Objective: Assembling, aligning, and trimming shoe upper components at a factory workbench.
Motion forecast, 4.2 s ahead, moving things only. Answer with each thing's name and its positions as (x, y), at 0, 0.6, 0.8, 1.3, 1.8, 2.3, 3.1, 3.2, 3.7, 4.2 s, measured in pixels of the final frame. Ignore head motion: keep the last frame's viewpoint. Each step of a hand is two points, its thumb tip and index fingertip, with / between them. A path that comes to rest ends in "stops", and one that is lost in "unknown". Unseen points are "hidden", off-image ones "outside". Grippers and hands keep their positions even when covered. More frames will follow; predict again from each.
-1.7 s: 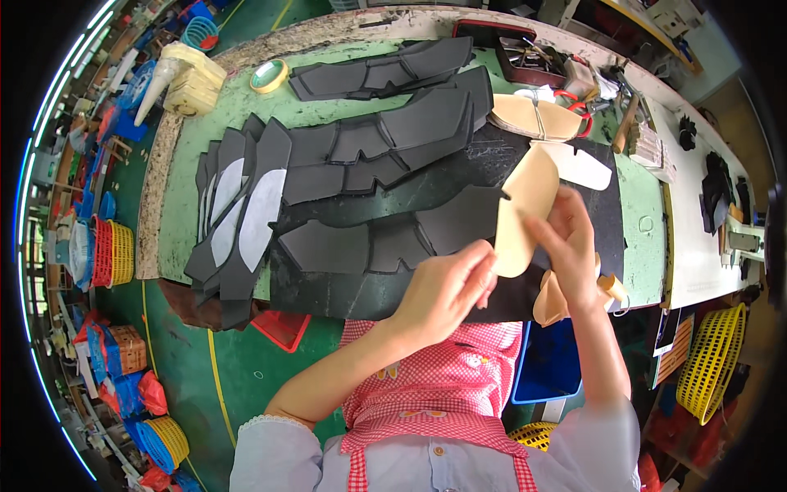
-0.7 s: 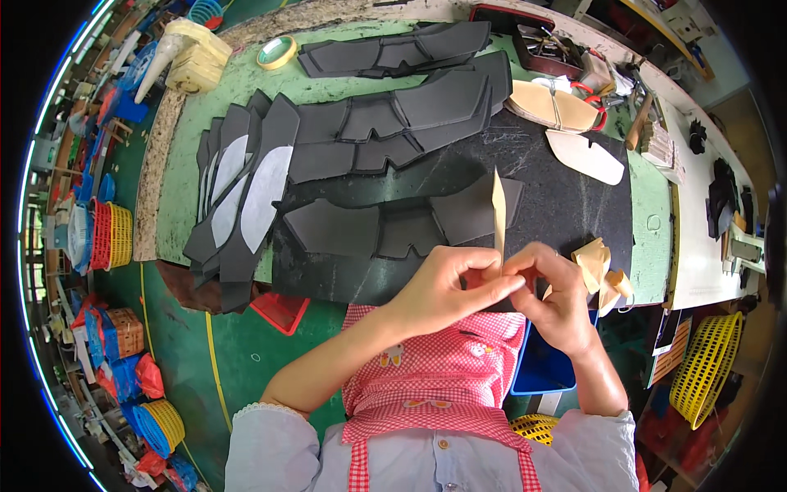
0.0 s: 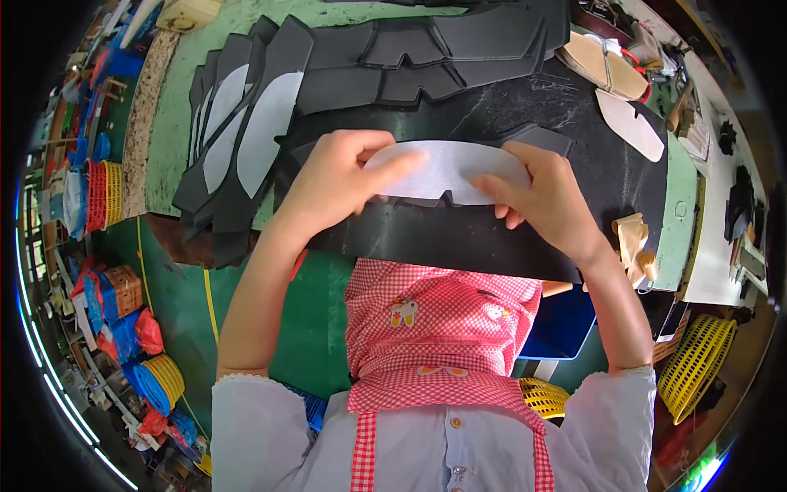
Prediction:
notched adhesive reinforcement patch: (446, 170) (446, 177) (385, 168) (258, 139) stops
notched adhesive reinforcement patch: (630, 124) (630, 124) (630, 124) (608, 120) (593, 163) (550, 157) (547, 191) (526, 262) (447, 254) (474, 279)
black shoe upper piece: (445, 200) (459, 162) (411, 143) (272, 122) stops
left hand: (388, 134)/(389, 165) (407, 178)/(395, 146) (344, 191)/(324, 163) (419, 96)/(446, 16) (526, 221)/(525, 190) (536, 216)/(536, 251) (546, 264)/(538, 251) (497, 267)/(516, 229) (416, 253)/(466, 184) (424, 281)/(489, 212)
right hand: (484, 180)/(494, 187) (504, 169)/(535, 168) (596, 121)/(617, 109) (621, 138)/(624, 132) (626, 141)/(618, 130) (551, 224)/(549, 211) (581, 251)/(569, 240) (622, 238)/(608, 243) (513, 253)/(511, 232) (518, 243)/(520, 236)

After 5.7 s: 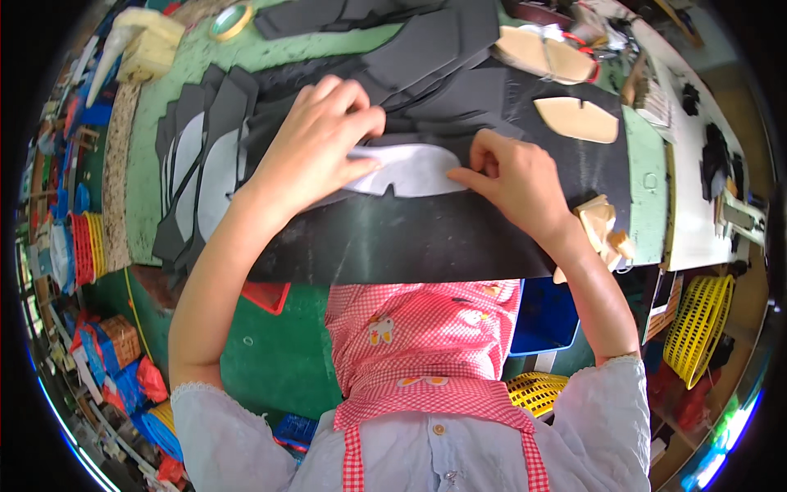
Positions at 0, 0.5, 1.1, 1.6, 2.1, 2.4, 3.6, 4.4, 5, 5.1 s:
notched adhesive reinforcement patch: (400, 170) (215, 148) stops
notched adhesive reinforcement patch: (577, 119) (578, 107) (551, 139) (555, 141) (681, 80) (455, 134) (464, 143) (378, 166) (389, 194) (389, 193)
black shoe upper piece: (400, 150) (215, 154) stops
black shoe upper piece: hidden (396, 152) (374, 173) (383, 196) (383, 196) (376, 189) (361, 197) (361, 197) (361, 197) (375, 175)
left hand: (370, 164)/(367, 132) (351, 189)/(364, 115) (465, 196)/(483, 166) (537, 199)/(547, 151) (545, 214)/(554, 165) (420, 237)/(436, 194) (484, 225)/(457, 237) (283, 156)/(370, 183) (355, 214)/(344, 225) (356, 215)/(337, 225)
right hand: (465, 173)/(489, 166) (569, 119)/(573, 113) (550, 139)/(549, 140) (566, 145)/(570, 146) (726, 134)/(723, 118) (487, 167)/(476, 153) (483, 230)/(484, 219) (438, 185)/(447, 176) (421, 191)/(442, 183) (418, 187)/(446, 180)

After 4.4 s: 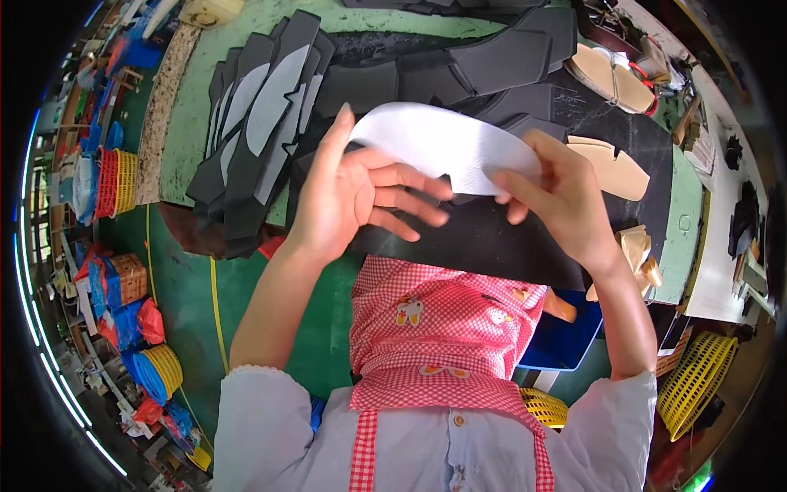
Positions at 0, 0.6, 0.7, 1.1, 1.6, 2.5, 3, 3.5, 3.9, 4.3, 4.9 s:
notched adhesive reinforcement patch: (445, 145) (444, 174) (444, 174) (452, 173) (297, 104) stops
notched adhesive reinforcement patch: (612, 169) (612, 169) (612, 169) (612, 169) (596, 163) (636, 145) (534, 114) (484, 271) (473, 179) (460, 187) (358, 159)
black shoe upper piece: (449, 191) (449, 191) (443, 154) (455, 155) (292, 114) stops
black shoe upper piece: hidden hidden hidden (470, 115) (459, 153) (453, 183) (453, 183) (453, 183) (453, 183) (453, 183) (372, 135)
left hand: (357, 113)/(432, 161) (410, 189)/(395, 198) (410, 190)/(387, 196) (404, 173)/(399, 149) (426, 184)/(451, 138) (575, 192)/(554, 218) (566, 226)/(563, 215) (427, 270)/(469, 231) (360, 130)/(449, 152) (429, 193)/(396, 203) (328, 178)/(304, 152)
right hand: (499, 176)/(507, 169) (478, 180)/(498, 176) (475, 175)/(502, 174) (510, 180)/(537, 175) (603, 164)/(604, 156) (592, 212)/(602, 190) (569, 227)/(571, 210) (614, 225)/(605, 240) (524, 218)/(525, 193) (486, 186)/(499, 178) (517, 173)/(506, 135)

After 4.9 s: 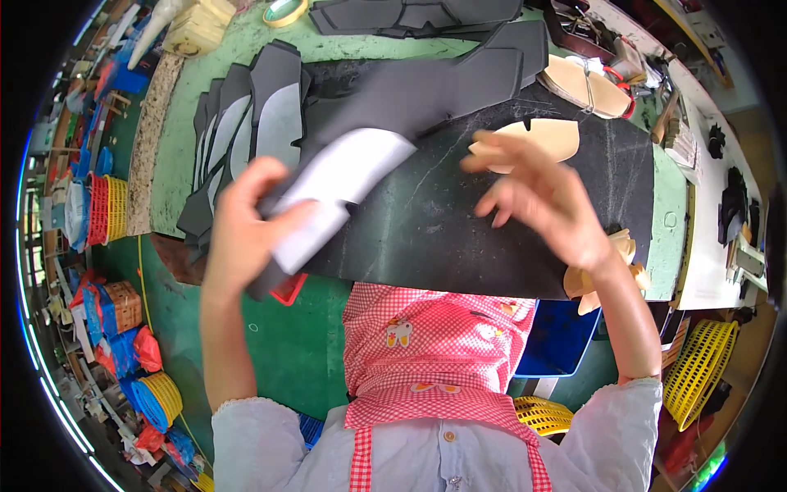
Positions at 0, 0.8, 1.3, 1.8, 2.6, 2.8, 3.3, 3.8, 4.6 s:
notched adhesive reinforcement patch: (338, 191) (254, 151) stops
notched adhesive reinforcement patch: (535, 140) (563, 136) (566, 186) (577, 155) (546, 177) (486, 278) (411, 164) (405, 190) (265, 172)
black shoe upper piece: (350, 166) (250, 155) stops
black shoe upper piece: (424, 93) (411, 115) (408, 190) stops
left hand: (311, 210)/(287, 186) (438, 159)/(435, 100) (531, 255)/(540, 189) (568, 228)/(556, 237) (530, 262)/(513, 264) (446, 281)/(477, 231) (300, 152)/(380, 157) (384, 198)/(354, 212) (387, 145)/(384, 85)
right hand: (492, 194)/(480, 157) (534, 172)/(537, 154) (578, 169)/(571, 167) (595, 228)/(604, 214) (542, 254)/(540, 241) (600, 232)/(591, 244) (469, 195)/(475, 190) (440, 188)/(467, 195) (545, 191)/(556, 174)

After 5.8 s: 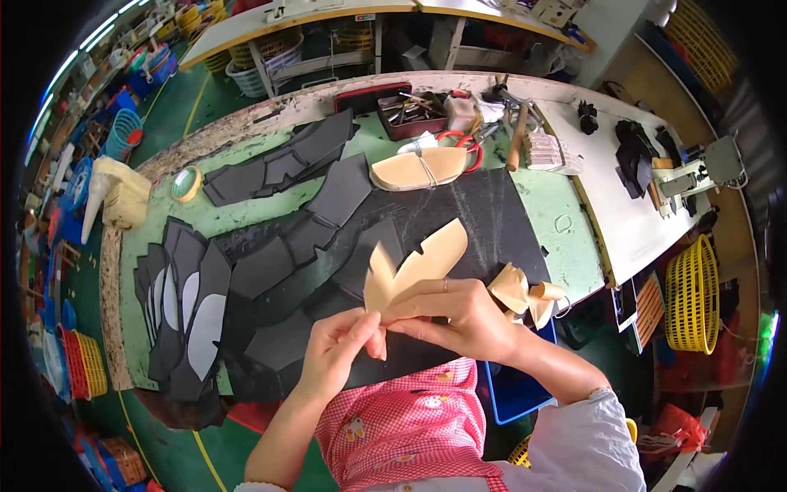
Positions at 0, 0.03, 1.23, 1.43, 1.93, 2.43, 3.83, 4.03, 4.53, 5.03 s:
notched adhesive reinforcement patch: (380, 278) (375, 282) (342, 339) (330, 307) (332, 309) (185, 313) stops
notched adhesive reinforcement patch: (432, 256) (432, 256) (432, 256) (432, 256) (432, 256) (447, 250) (347, 266) (362, 259) (366, 271) (379, 338)
black shoe upper piece: (330, 304) (330, 304) (330, 304) (330, 304) (327, 293) (183, 312) stops
left hand: (370, 313)/(383, 339) (372, 318)/(383, 341) (269, 332)/(323, 310) (275, 297)/(306, 314) (307, 318)/(281, 319) (270, 275)/(253, 245) (401, 325)/(396, 318) (399, 323)/(389, 333) (401, 336)/(389, 335) (366, 360)/(375, 316)
right hand: (405, 321)/(393, 310) (403, 327)/(392, 315) (382, 314)/(377, 299) (358, 290)/(370, 289) (354, 294)/(366, 283) (411, 277)/(405, 260) (407, 322)/(407, 308) (407, 331)/(405, 314) (408, 334)/(406, 322) (439, 299)/(423, 308)

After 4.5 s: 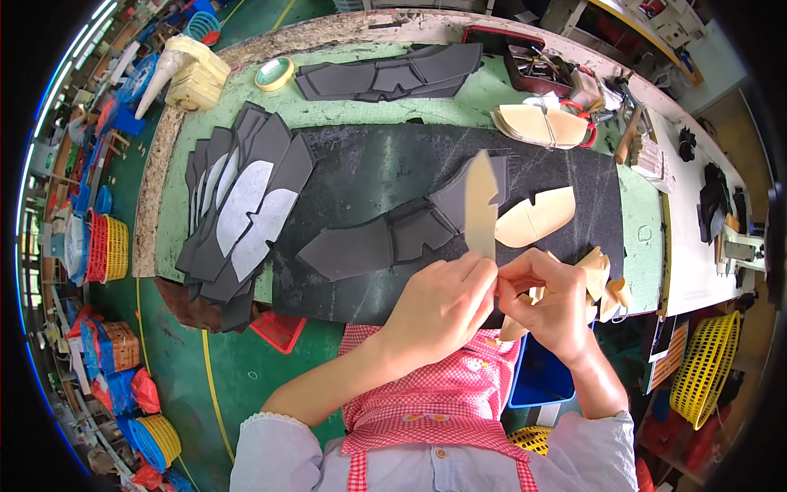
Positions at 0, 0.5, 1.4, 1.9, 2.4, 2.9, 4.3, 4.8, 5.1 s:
bundle of tan adhesive patches: (542, 125) (542, 125) (542, 125) (542, 125) (532, 127) (530, 126) (568, 137) (547, 152) (547, 152)
notched adhesive reinforcement patch: (481, 207) (475, 282) (421, 229) (346, 238) (264, 209) (264, 209) (264, 209) hidden hidden
notched adhesive reinforcement patch: (536, 216) (536, 216) (536, 216) (536, 216) (536, 216) (536, 216) (536, 216) (547, 211) (581, 242)
black shoe upper piece: (416, 231) (416, 231) (416, 231) (358, 213) (261, 206) stops
left hand: (495, 286)/(483, 282) (457, 302)/(475, 257) (395, 241)/(372, 251) (324, 241)/(315, 229) (454, 164)/(452, 129) (511, 127)/(499, 106) (557, 154)/(559, 119) (384, 73)/(361, 50) (374, 96)/(354, 64)
right hand: (500, 287)/(502, 274) (543, 260)/(526, 264) (443, 224)/(457, 224) (449, 206)/(439, 204) (553, 127)/(560, 129) (558, 134)/(560, 132) (632, 176)/(640, 165) (525, 254)/(526, 221) (576, 298)/(585, 278)

